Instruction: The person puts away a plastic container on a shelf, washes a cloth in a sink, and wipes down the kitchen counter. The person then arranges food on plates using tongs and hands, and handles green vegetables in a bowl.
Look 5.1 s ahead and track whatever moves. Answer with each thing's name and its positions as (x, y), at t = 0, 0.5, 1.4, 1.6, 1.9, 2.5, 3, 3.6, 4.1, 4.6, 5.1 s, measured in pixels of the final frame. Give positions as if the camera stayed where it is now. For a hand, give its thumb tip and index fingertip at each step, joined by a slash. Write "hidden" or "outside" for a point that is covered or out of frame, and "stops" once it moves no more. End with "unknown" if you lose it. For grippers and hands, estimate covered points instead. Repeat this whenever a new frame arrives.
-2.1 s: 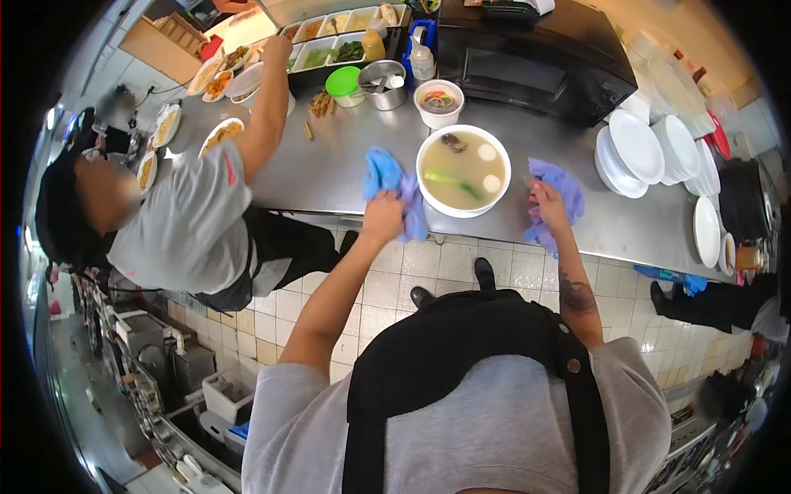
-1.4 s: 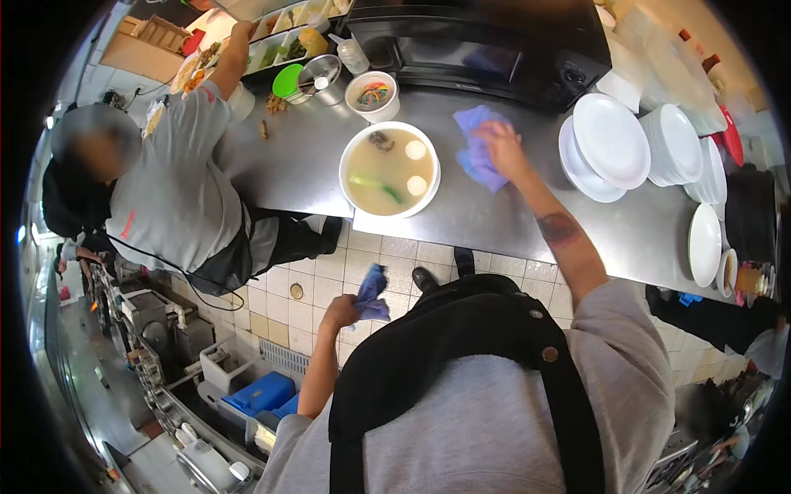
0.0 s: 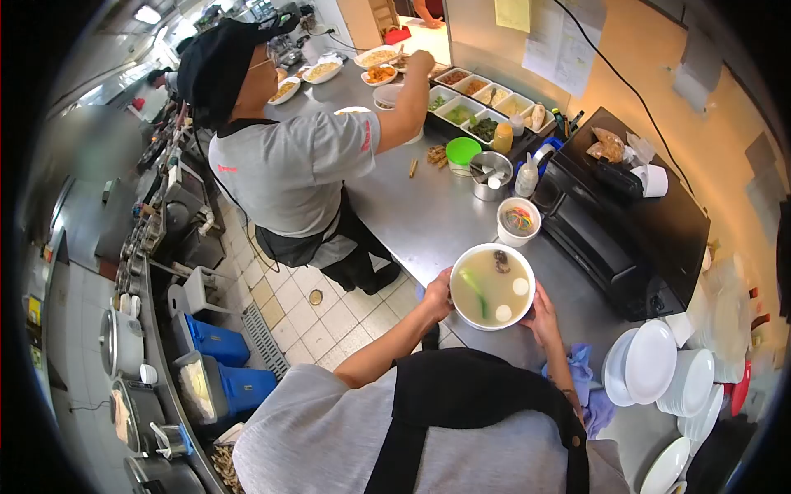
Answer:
purple cloth: (598, 411) (598, 411) (598, 411) (598, 411) (598, 411) (598, 411) (598, 411) (547, 433) (535, 370) (576, 457) (635, 439)
white bowl of soup with underplate: (492, 285) (466, 252) (453, 222) stops
round white plate: (695, 380) (695, 380) (695, 380) (695, 380) (695, 380) (704, 399) (653, 401) (505, 347) (535, 379) (547, 347) (519, 358)
left hand: (450, 271)/(460, 267) (424, 240)/(433, 236) (412, 218)/(425, 220) (410, 221)/(419, 223) (416, 220)/(412, 215) (644, 388)/(655, 379) (658, 387)/(653, 380) (486, 351)/(491, 348) (512, 384)/(513, 390) (510, 353)/(519, 362) (475, 367)/(488, 368)
right hand: (536, 292)/(531, 280) (510, 256)/(506, 246) (490, 225)/(491, 220) (540, 276)/(534, 268) (691, 405)/(688, 412) (711, 419)/(711, 422) (685, 430)/(692, 425) (557, 445)/(562, 434) (536, 398)/(545, 389) (578, 454)/(580, 443) (683, 327)/(688, 324)

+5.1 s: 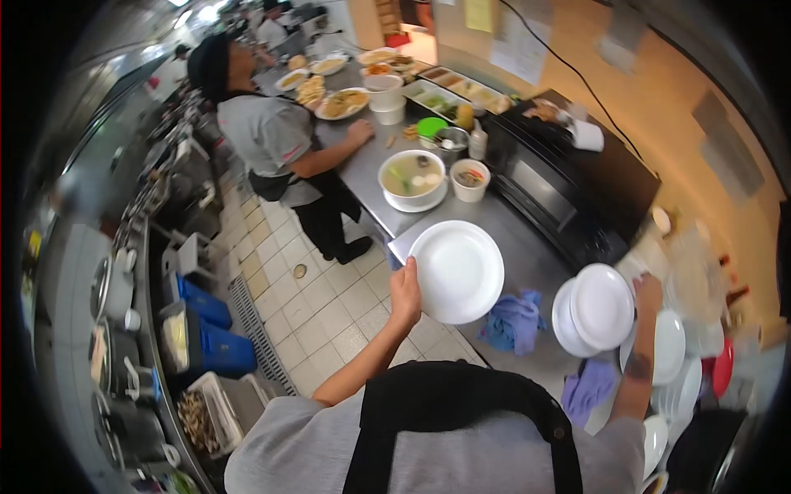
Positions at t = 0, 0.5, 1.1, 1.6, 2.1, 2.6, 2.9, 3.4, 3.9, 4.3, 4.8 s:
round white plate: (455, 272) (420, 267) (264, 250) (202, 231) (177, 214) (189, 170) (202, 143) (225, 105) (257, 88) (274, 83) (280, 81)
white paper napkin: hidden hidden (245, 239) (194, 229) (170, 210) (184, 165) (198, 138) (224, 104) (254, 86) (270, 78) (273, 76)
left hand: (407, 258)/(423, 269) (369, 264)/(388, 271) (230, 258)/(248, 255) (181, 245)/(192, 239) (161, 227)/(169, 223) (174, 174)/(182, 173) (188, 146)/(195, 145) (218, 104)/(222, 104) (255, 83)/(260, 83) (276, 78)/(281, 78) (281, 67)/(292, 59)
right hand: (638, 280)/(644, 278) (655, 271)/(655, 272) (245, 257)/(244, 248) (199, 231)/(195, 224) (170, 197)/(167, 190) (179, 173)/(177, 163) (191, 143)/(193, 136) (218, 108)/(222, 98) (257, 86)/(260, 80) (266, 83)/(268, 80) (286, 66)/(296, 57)

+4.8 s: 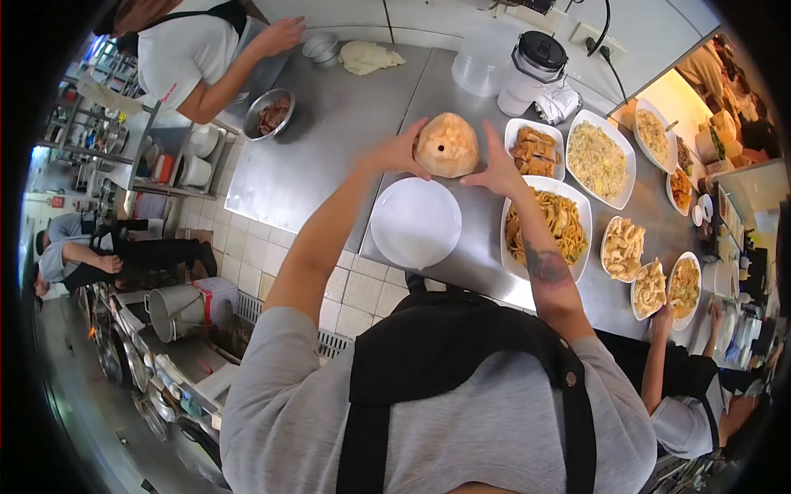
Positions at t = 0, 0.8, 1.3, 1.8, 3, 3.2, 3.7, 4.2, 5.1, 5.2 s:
peeled coconut: (446, 146) (415, 218) (413, 217) (423, 223) (445, 204) (445, 204) (445, 204) (445, 204) (445, 204) hidden
square white plate of fried noodles: (548, 228) (548, 228) (548, 228) (548, 228) (548, 232) (560, 238) (574, 248) stops
small white dish of sliced fried meat: (534, 151) (534, 151) (534, 151) (534, 151) (534, 151) (534, 151) (534, 152) (531, 148) (585, 217) (585, 217)
left hand: (429, 179)/(430, 124) (407, 255)/(394, 189) (394, 242)/(382, 211) (399, 239)/(399, 205) (506, 252)/(509, 238) (518, 253)/(520, 237) (520, 171)/(510, 173) (513, 163)/(515, 165) (658, 362)/(671, 330) (644, 399)/(659, 375)
right hand: (465, 178)/(484, 128) (428, 253)/(429, 183) (438, 227)/(452, 198) (439, 245)/(462, 215) (640, 303)/(641, 298) (639, 302)/(638, 296) (595, 313)/(597, 304) (621, 189)/(618, 185) (618, 399)/(626, 395) (598, 443)/(603, 438)

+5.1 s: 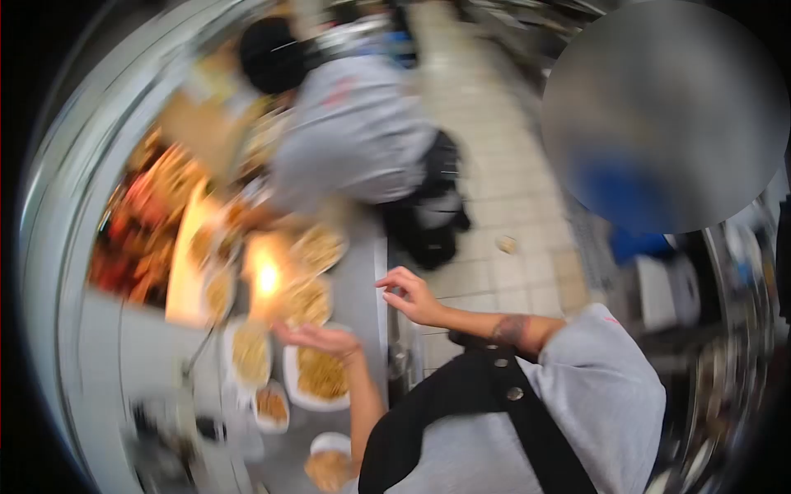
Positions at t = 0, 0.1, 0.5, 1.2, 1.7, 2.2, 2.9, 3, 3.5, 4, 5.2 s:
metal bowl of green vegetables: hidden hidden (588, 41) (588, 41) (588, 41) (588, 41) (575, 36) (570, 32) (581, 31) (585, 35) (585, 40)
left hand: (307, 322)/(282, 320) (358, 285)/(333, 278) (548, 221)/(534, 201) (472, 243)/(466, 250) (512, 108)/(507, 114) (495, 105)/(487, 111) (542, 28)/(542, 32) (555, 26)/(556, 29) (568, 29)/(573, 30) (573, 32)/(578, 34) (575, 35)/(580, 37)
right hand: (388, 295)/(381, 286) (454, 267)/(446, 263) (640, 279)/(637, 274) (635, 143)/(634, 142) (601, 91)/(601, 92) (588, 41)/(586, 47) (576, 40)/(579, 43) (572, 37)/(576, 40) (591, 33)/(593, 38) (593, 35)/(594, 39) (588, 31)/(594, 30)

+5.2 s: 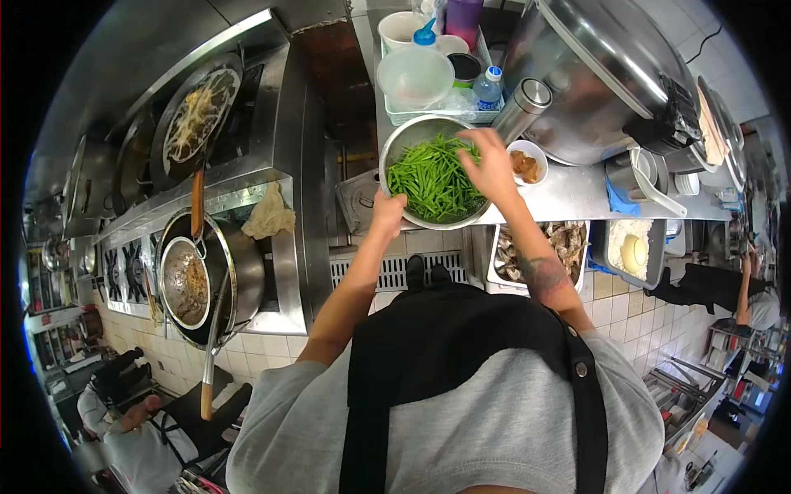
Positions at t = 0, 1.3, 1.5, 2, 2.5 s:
metal bowl of green vegetables: (436, 173) (446, 173) (446, 173) (449, 169) (493, 191)
left hand: (406, 198)/(403, 179) (429, 204)/(412, 187) (436, 205)/(412, 189) (421, 197)/(415, 190) (448, 197)/(412, 168)
right hand: (461, 163)/(463, 132) (460, 176)/(457, 147) (474, 172)/(471, 144) (478, 179)/(477, 172) (579, 288)/(574, 292)

